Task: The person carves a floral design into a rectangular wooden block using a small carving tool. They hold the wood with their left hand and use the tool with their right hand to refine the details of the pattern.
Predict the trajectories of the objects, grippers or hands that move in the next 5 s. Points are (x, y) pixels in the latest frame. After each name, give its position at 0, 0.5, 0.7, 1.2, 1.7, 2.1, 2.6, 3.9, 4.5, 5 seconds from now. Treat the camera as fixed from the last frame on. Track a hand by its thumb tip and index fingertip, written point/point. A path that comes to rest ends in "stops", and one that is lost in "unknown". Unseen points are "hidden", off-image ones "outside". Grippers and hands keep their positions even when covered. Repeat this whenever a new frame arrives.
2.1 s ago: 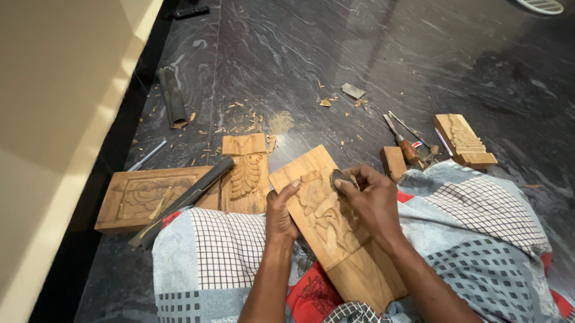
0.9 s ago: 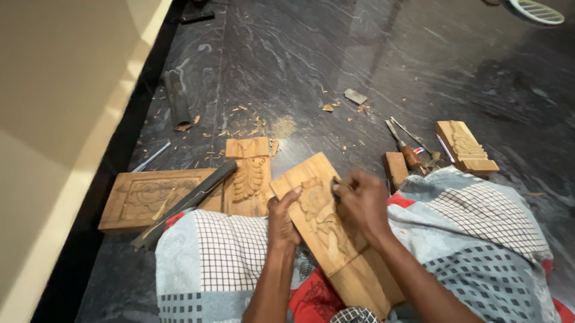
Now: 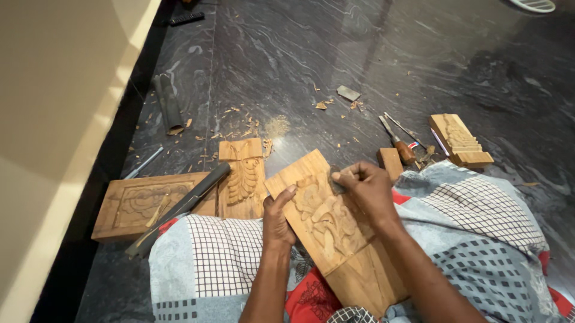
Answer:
small folded piece of sandpaper: (336, 181) (318, 163) (321, 167) (314, 166) (316, 168) (294, 175) (314, 160) (384, 170) (385, 174) (382, 179)
left hand: (293, 189)/(295, 178) (295, 191)/(296, 177) (297, 190)/(298, 178) (298, 190)/(302, 181) (298, 188)/(298, 178) (298, 190)/(300, 179) (298, 189)/(299, 178) (304, 197)/(305, 180) stops
right hand: (338, 176)/(342, 178) (321, 165)/(327, 168) (322, 167)/(326, 165) (317, 169)/(324, 165) (309, 163)/(315, 160) (310, 162)/(317, 160) (300, 164)/(307, 161) (386, 173)/(384, 164) (384, 176)/(382, 160) (380, 179)/(383, 173)

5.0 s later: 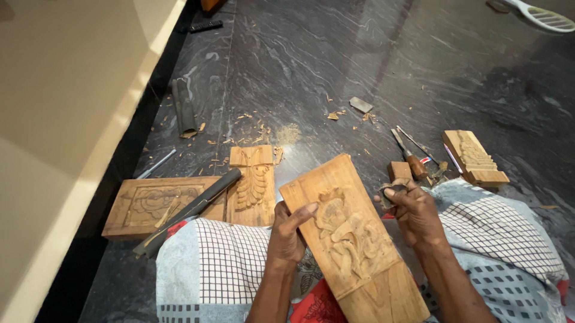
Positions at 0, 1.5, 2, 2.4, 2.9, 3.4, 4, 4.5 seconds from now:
small folded piece of sandpaper: (391, 193) (379, 191) (374, 186) (364, 190) (364, 190) (372, 190) (380, 192) (392, 187)
left hand: (310, 209)/(316, 192) (302, 199)/(305, 184) stops
right hand: (389, 192)/(392, 186) (378, 191)/(378, 175) (375, 190)/(376, 183) (378, 200)/(367, 188) (363, 201)/(363, 174) (371, 198)/(373, 187) (377, 191)/(379, 187) (373, 189)/(380, 174)

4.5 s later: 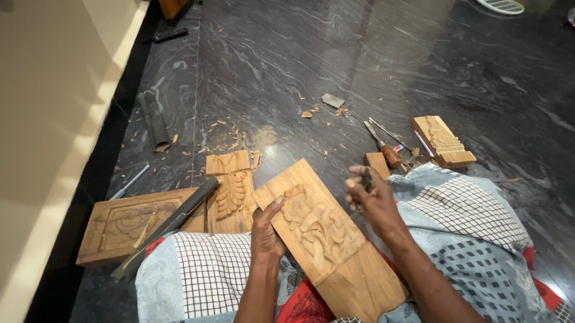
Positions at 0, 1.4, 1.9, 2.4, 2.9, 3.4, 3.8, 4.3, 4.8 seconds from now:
small folded piece of sandpaper: (366, 181) (287, 189) (286, 191) (282, 195) (313, 177) (324, 185) (322, 188) (318, 182) (321, 193)
left hand: (280, 201)/(283, 188) (291, 203)/(284, 186) (289, 203)/(283, 191) (286, 203)/(284, 194) (286, 204)/(269, 187) (283, 198)/(286, 189) (283, 197)/(285, 189) (285, 196)/(286, 191) (282, 197)/(281, 189)
right hand: (348, 185)/(353, 170) (288, 196)/(295, 195) (288, 192)/(292, 191) (286, 196)/(284, 191) (314, 180)/(313, 178) (322, 187)/(325, 189) (323, 187)/(331, 190) (317, 182)/(325, 191) (316, 184)/(323, 190)

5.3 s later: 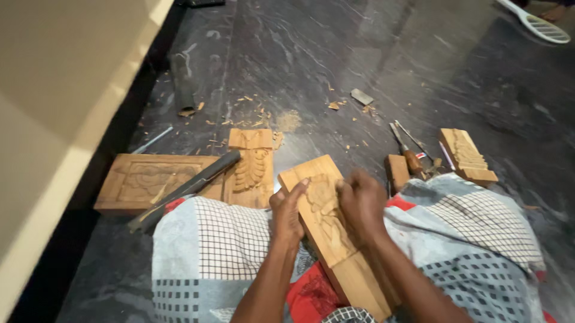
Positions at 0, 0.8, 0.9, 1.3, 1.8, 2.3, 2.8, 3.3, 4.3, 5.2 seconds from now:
small folded piece of sandpaper: (341, 185) (338, 170) (341, 185) (357, 151) (340, 176) (336, 188) (330, 183) (325, 175) (327, 193) (330, 193)
right hand: (342, 171)/(349, 179) (343, 172)/(346, 181) (341, 175)/(346, 183) (357, 152)/(356, 155) (339, 180)/(340, 182) (330, 181)/(335, 183) (334, 181)/(337, 182) (330, 184)/(337, 186) (326, 186)/(331, 187) (326, 185)/(331, 187)

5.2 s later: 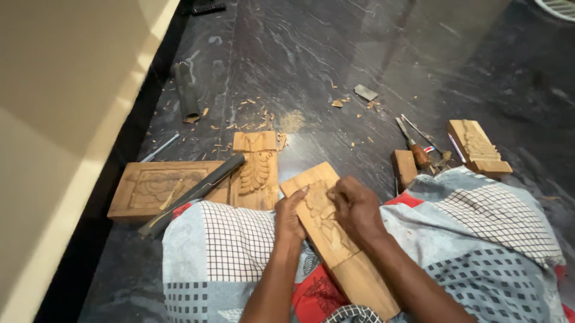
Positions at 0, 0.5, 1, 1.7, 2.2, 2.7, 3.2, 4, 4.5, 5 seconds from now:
small folded piece of sandpaper: (332, 193) (331, 183) (327, 179) (340, 167) (328, 191) hidden hidden (333, 186) (312, 199) (313, 198)
right hand: (327, 185)/(333, 187) (330, 180)/(338, 183) (331, 183)/(338, 186) (337, 168)/(337, 168) (330, 190)/(333, 189) (320, 193)/(327, 195) (323, 193)/(328, 193) (335, 188)/(335, 188) (316, 201)/(319, 199) (313, 198)/(315, 197)

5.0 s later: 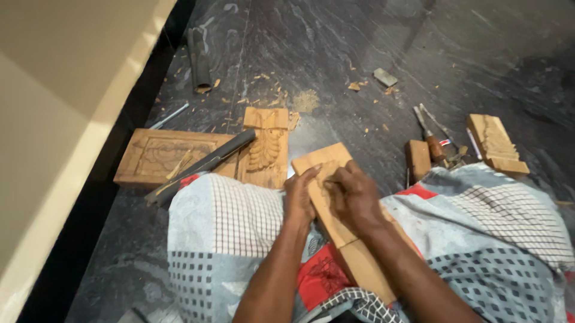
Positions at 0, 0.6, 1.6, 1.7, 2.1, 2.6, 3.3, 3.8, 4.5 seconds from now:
small folded piece of sandpaper: (329, 181) (321, 173) (320, 170) (316, 167) (322, 177) (319, 180) (319, 184) (321, 174) (321, 170)
left hand: (316, 169)/(318, 165) (309, 158)/(316, 161) (307, 161)/(312, 162) (306, 162)/(312, 163) (305, 161)/(311, 163) (305, 160)/(310, 164) (306, 162)/(311, 165) (304, 163)/(310, 167) (304, 164)/(299, 168)
right hand: (328, 182)/(331, 181) (323, 176)/(328, 176) (320, 170)/(326, 173) (321, 170)/(328, 172) (314, 172)/(320, 174) (322, 186)/(326, 182) (322, 174)/(328, 181) (322, 176)/(328, 178) (322, 173)/(331, 177)

